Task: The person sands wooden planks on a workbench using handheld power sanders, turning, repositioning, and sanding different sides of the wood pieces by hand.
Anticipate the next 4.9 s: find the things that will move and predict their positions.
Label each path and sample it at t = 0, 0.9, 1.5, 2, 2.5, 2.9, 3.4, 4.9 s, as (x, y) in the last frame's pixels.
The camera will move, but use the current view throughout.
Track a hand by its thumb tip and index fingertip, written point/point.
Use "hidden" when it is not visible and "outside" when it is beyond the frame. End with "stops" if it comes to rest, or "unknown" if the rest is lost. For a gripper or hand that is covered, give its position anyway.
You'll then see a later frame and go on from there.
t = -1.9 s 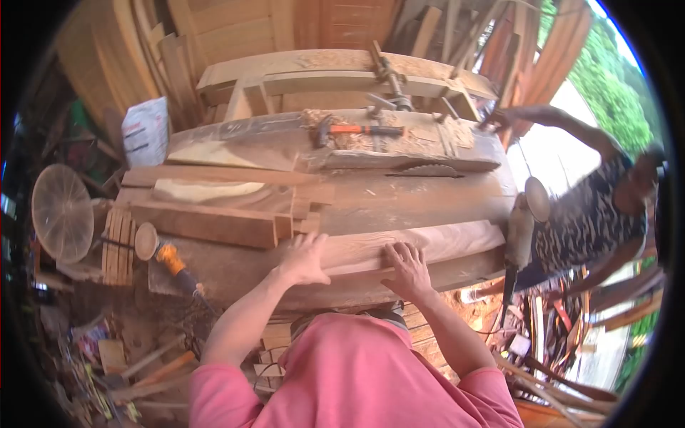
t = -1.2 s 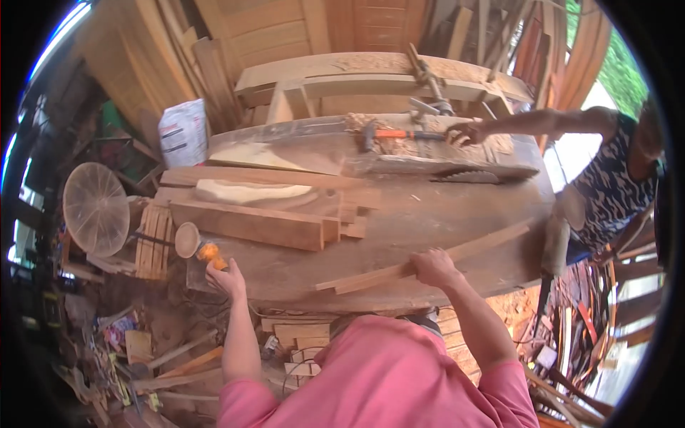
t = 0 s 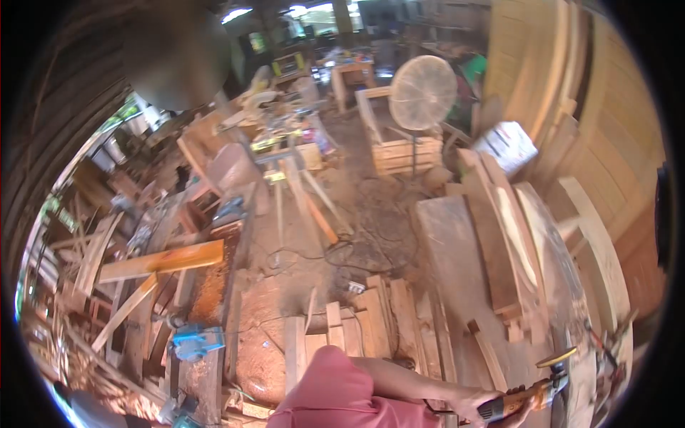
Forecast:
wooden plank with wavy grain and tenons: (489, 358) (489, 358) (515, 374) (513, 357) (509, 376) (512, 384) (506, 401) (499, 424)
small orange disc sander: (521, 399) (535, 416) (515, 352) (507, 313) (516, 330) (529, 381) (536, 414) hidden
left hand: outside/(513, 402) (456, 422)/(482, 408) (471, 346)/(478, 325) (476, 338)/(481, 329) (464, 343)/(474, 333) (467, 343)/(477, 325) (467, 341)/(476, 322) (475, 356)/(488, 348)
right hand: (536, 397)/(529, 385) (516, 424)/outside (486, 375)/(510, 379) (478, 340)/(500, 345) (483, 352)/(503, 360) (499, 395)/(514, 407) (501, 423)/outside outside

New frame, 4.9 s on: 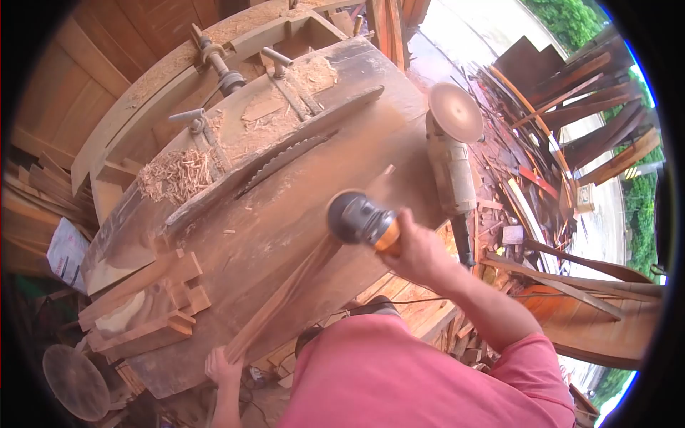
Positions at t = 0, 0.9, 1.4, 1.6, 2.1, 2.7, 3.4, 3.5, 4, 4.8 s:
wooden plank with wavy grain and tenons: (310, 267) (301, 277) (309, 270) (312, 263) (309, 261) (266, 299) (267, 293) (268, 291) (281, 266) (285, 264)
small orange disc sander: (385, 233) (275, 344) (393, 216) (417, 188) (444, 183) (298, 366) (257, 374) (279, 355) (421, 204) (459, 258)
left hand: (241, 353)/(226, 350) (238, 354)/(224, 348) (240, 353)/(225, 349) (240, 353)/(225, 349) (242, 354)/(225, 348) (207, 370)/(205, 362) (205, 365)/(202, 358) (206, 367)/(202, 360) (207, 366)/(201, 360) (275, 309)/(253, 288)
right hand: (382, 251)/(399, 219) (284, 358)/(284, 319) (388, 234)/(408, 207) (405, 208)/(427, 185) (433, 194)/(455, 167) (298, 378)/(295, 348) (266, 383)/(251, 357) (284, 366)/(275, 338) (410, 220)/(431, 193) (448, 271)/(463, 249)

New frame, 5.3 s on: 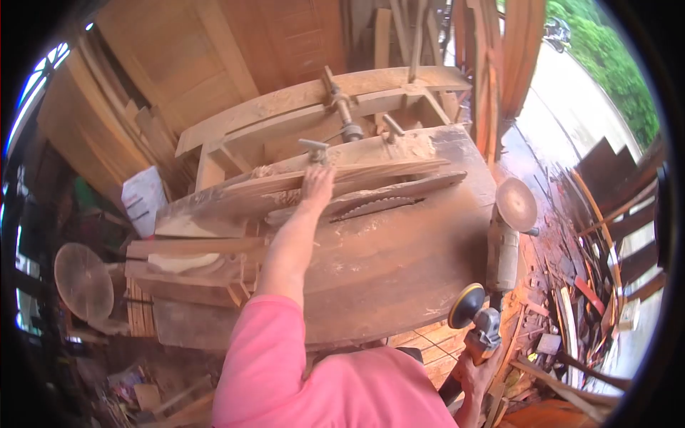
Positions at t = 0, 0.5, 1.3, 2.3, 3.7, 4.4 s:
small orange disc sander: (482, 342) (413, 285) (191, 344) (174, 318) stops
plain reddish wooden plank with tenons: (184, 289) (184, 289) (181, 290) (324, 301) (354, 295) (368, 294)
large grey disc sander: (503, 254) (503, 254) (503, 254) (503, 254) (503, 254) (488, 278)
left hand: (333, 183)/(334, 169) (391, 348)/(396, 318) (213, 354)/(210, 354) (192, 322)/(185, 332) (256, 318)/(242, 315) (483, 288)/(488, 264)
right hand: (470, 353)/(492, 337) (423, 265)/(432, 256) (214, 301)/(208, 280) (430, 301)/(420, 289) (437, 293)/(446, 251) (477, 344)/(482, 333)

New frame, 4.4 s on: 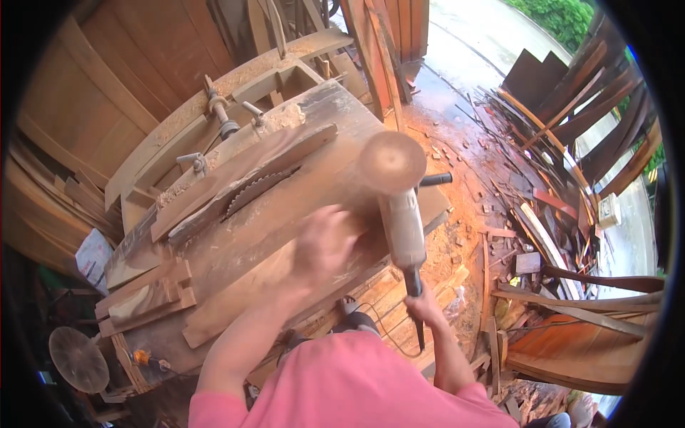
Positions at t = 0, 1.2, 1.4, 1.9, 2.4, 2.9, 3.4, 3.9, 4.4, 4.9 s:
large grey disc sander: (401, 223) (333, 300) (331, 292) (310, 292) (344, 268) (287, 298) (336, 276) (350, 279) (359, 281) (392, 256)
left hand: (351, 241)/(344, 213) (289, 300)/(280, 300) (287, 299)/(279, 299) (269, 308)/(260, 299) (294, 279)/(291, 276) (254, 312)/(246, 304) (292, 285)/(285, 274) (305, 283)/(299, 275) (313, 289)/(306, 279) (339, 255)/(337, 252)
right hand: (406, 299)/(411, 284) (387, 350)/(379, 335) (391, 346)/(391, 320) (368, 338)/(373, 305) (404, 322)/(408, 291) (346, 341)/(351, 308) (391, 334)/(401, 304) (403, 334)/(411, 305) (407, 339)/(417, 310) (432, 320)/(442, 293)

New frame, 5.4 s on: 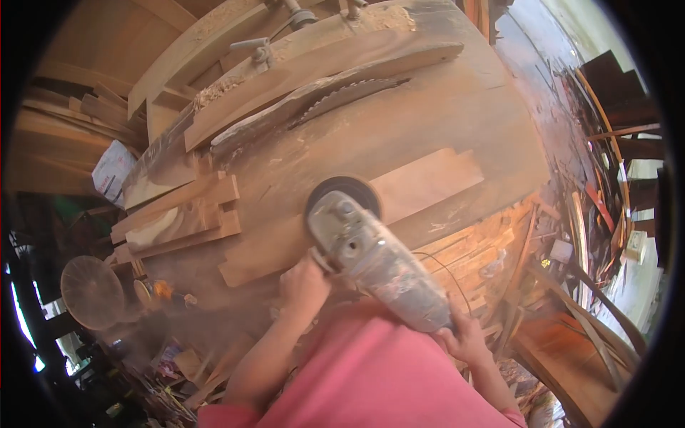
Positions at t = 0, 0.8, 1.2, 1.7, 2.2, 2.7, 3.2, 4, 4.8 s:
large grey disc sander: (379, 263) (438, 249) (510, 223) (437, 236) (503, 218) (466, 233) (417, 255) (387, 256) (294, 290)
left hand: (328, 269)/(316, 256) (382, 251)/(372, 242) (464, 209)/(460, 204) (377, 234)/(368, 225) (453, 200)/(449, 185) (420, 220)/(413, 210) (368, 255)/(354, 243) (324, 259)/(319, 253) (254, 298)/(250, 295)
right hand: (436, 332)/(451, 294) (480, 321)/(495, 289) (527, 300)/(533, 275) (484, 307)/(494, 271) (520, 296)/(530, 272) (495, 313)/(508, 281) (467, 324)/(479, 285) (439, 326)/(453, 292) (353, 350)/(371, 315)

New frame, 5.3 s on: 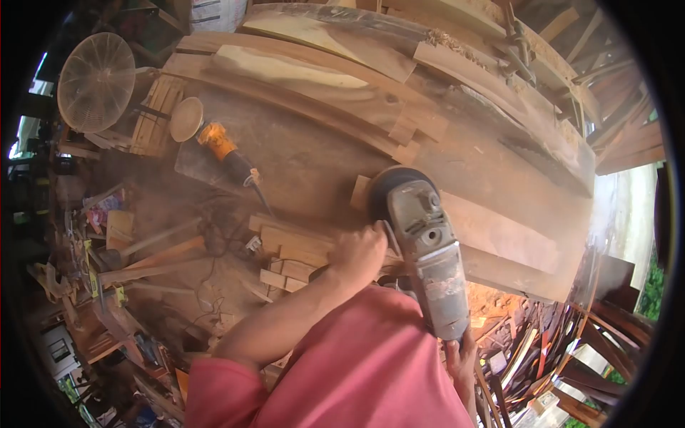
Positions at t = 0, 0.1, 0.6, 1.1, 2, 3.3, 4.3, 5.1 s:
large grey disc sander: (433, 259) (415, 253) (415, 249) (461, 271) (414, 252) (464, 266) (495, 275) (553, 292)
left hand: (375, 245)/(372, 234) (359, 239)/(356, 231) (354, 235)/(352, 228) (410, 253)/(409, 247) (366, 247)/(351, 227) (414, 255)/(411, 244) (454, 261)/(454, 253) (542, 264)/(541, 261)
right hand: (451, 338)/(461, 315) (441, 334)/(459, 306) (440, 330)/(458, 301) (470, 347)/(482, 323) (440, 330)/(459, 302) (479, 341)/(489, 318) (505, 343)/(511, 320) (537, 350)/(539, 338)

